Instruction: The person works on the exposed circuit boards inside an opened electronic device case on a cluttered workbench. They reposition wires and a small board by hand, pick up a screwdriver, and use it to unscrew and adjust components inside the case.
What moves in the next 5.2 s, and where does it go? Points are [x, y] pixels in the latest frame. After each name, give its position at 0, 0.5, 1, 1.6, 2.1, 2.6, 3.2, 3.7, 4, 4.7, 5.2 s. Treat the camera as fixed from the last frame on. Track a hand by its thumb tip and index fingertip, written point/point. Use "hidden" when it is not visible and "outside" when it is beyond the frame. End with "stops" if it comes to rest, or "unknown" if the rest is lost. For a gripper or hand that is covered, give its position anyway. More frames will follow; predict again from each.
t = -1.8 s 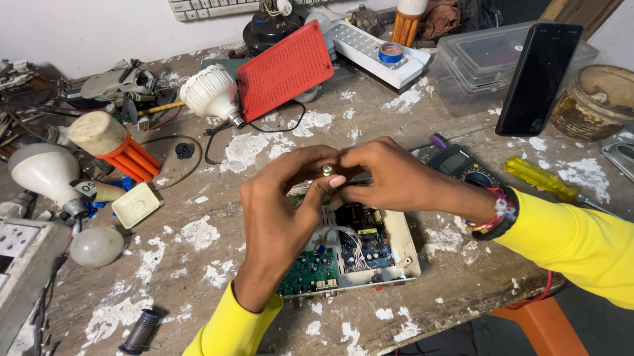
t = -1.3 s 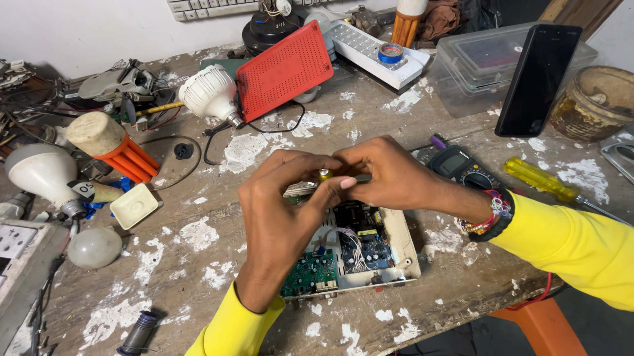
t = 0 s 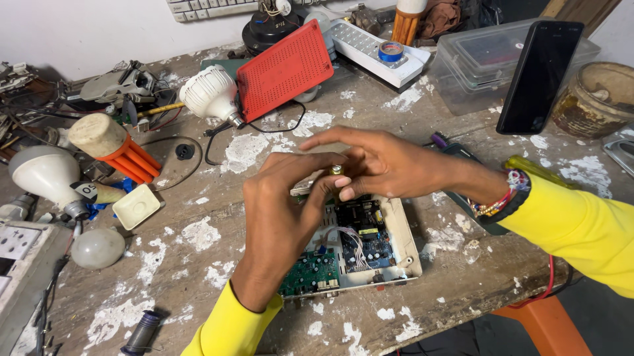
small yellow screwdriver: [337, 172] [336, 187] hidden hidden hidden hidden [436, 214] hidden hidden hidden hidden
small green circuit board: [311, 270] [311, 270] [307, 266] [308, 267] [300, 263] [294, 265] [287, 266] [283, 267] [297, 265] stops
left hand: [331, 179]/[335, 155] [319, 217]/[301, 198] [332, 295]/[326, 284] [328, 295]/[328, 286] [342, 275]/[331, 261] [350, 263]/[341, 247] [345, 268]/[340, 254] [346, 269]/[341, 252] [364, 281]/[349, 274] [363, 294]/[353, 284] [361, 296]/[355, 288]
right hand: [345, 199]/[307, 149] [351, 192]/[336, 188] [364, 196]/[359, 185] [351, 194]/[353, 187] unknown

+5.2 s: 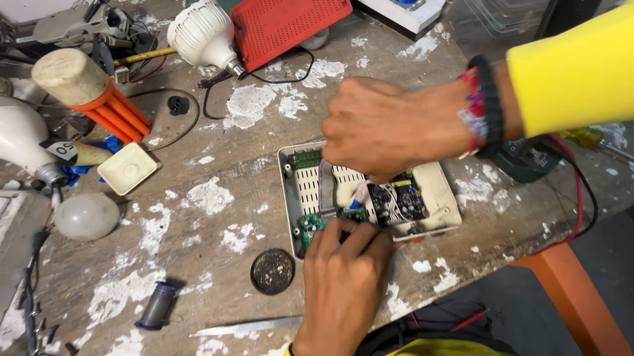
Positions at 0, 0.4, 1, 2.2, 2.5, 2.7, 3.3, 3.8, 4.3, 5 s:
small green circuit board: [329, 222] [324, 223] [329, 229] [341, 230] [343, 230] [343, 231] [356, 224] [350, 212] [349, 213] [344, 217]
pink and white wire bundle with blue connector: [381, 189] [381, 189] [381, 189] [381, 189] [363, 188] [367, 197] [373, 211] [384, 221] [394, 204] [394, 209]
left hand: [393, 251]/[385, 242] [387, 245]/[377, 225] [365, 256]/[359, 233] [307, 246]/[303, 224] [309, 239]/[317, 207] [311, 249]/[322, 211] [335, 238]/[343, 209] [368, 234]/[365, 216] [363, 235]/[363, 228] [374, 241]/[366, 230]
right hand: [377, 157]/[370, 142] [384, 127]/[384, 106] [473, 194]/[470, 169] [395, 186]/[366, 161] [389, 207]/[359, 191] [401, 213]/[372, 200] [416, 217]/[386, 207] [431, 220]/[388, 226] [418, 205]/[386, 197] [407, 197]/[387, 192]

